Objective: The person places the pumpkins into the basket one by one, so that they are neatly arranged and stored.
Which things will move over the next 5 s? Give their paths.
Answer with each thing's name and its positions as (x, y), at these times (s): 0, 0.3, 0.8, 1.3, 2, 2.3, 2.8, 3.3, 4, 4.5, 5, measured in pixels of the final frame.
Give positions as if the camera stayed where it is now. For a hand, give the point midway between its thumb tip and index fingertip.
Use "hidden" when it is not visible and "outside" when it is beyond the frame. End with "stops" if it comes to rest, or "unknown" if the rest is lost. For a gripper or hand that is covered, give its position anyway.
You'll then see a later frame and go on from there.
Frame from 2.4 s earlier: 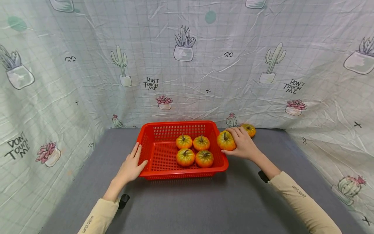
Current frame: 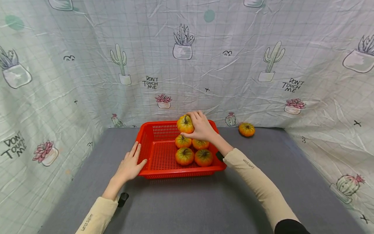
small orange-yellow pumpkin: (186, 125) (182, 125) (174, 129) (169, 131) (167, 133) (166, 134) (164, 135) (166, 143) stops
right hand: (182, 124) (178, 124) (171, 129) (166, 131) (164, 132) (163, 134) (161, 134) (161, 136) (163, 139) (163, 138) (168, 134)

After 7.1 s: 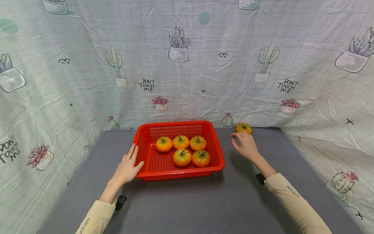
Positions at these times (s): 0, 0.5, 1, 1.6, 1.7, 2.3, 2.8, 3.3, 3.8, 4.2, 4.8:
small orange-yellow pumpkin: (244, 130) (244, 130) (244, 130) (244, 130) (244, 130) (242, 130) (242, 132) (243, 133) (243, 134) (244, 135) (239, 136)
right hand: (230, 139) (242, 135) (248, 133) (246, 128) (245, 128) (242, 129) (243, 132) (242, 133) (242, 133) (242, 134) (237, 136)

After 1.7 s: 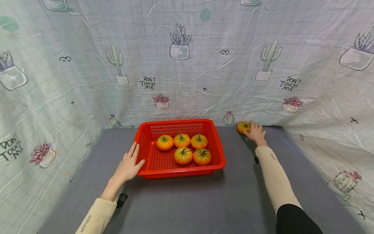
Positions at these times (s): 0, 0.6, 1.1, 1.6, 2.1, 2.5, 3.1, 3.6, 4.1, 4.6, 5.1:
small orange-yellow pumpkin: (244, 128) (243, 129) (244, 131) (244, 132) (244, 132) (245, 133) (240, 135) (235, 136) (228, 137) (217, 143) (202, 151)
right hand: (246, 126) (244, 127) (245, 131) (244, 132) (243, 131) (244, 133) (238, 135) (233, 136) (225, 137) (213, 142) (199, 149)

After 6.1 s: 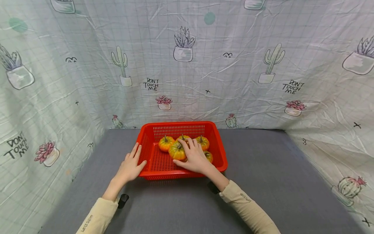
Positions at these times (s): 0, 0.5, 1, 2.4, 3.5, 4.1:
small orange-yellow pumpkin: (178, 151) (170, 151) (176, 152) (166, 148) (167, 157) (166, 159)
right hand: (174, 151) (166, 150) (171, 152) (163, 149) (163, 158) (165, 160)

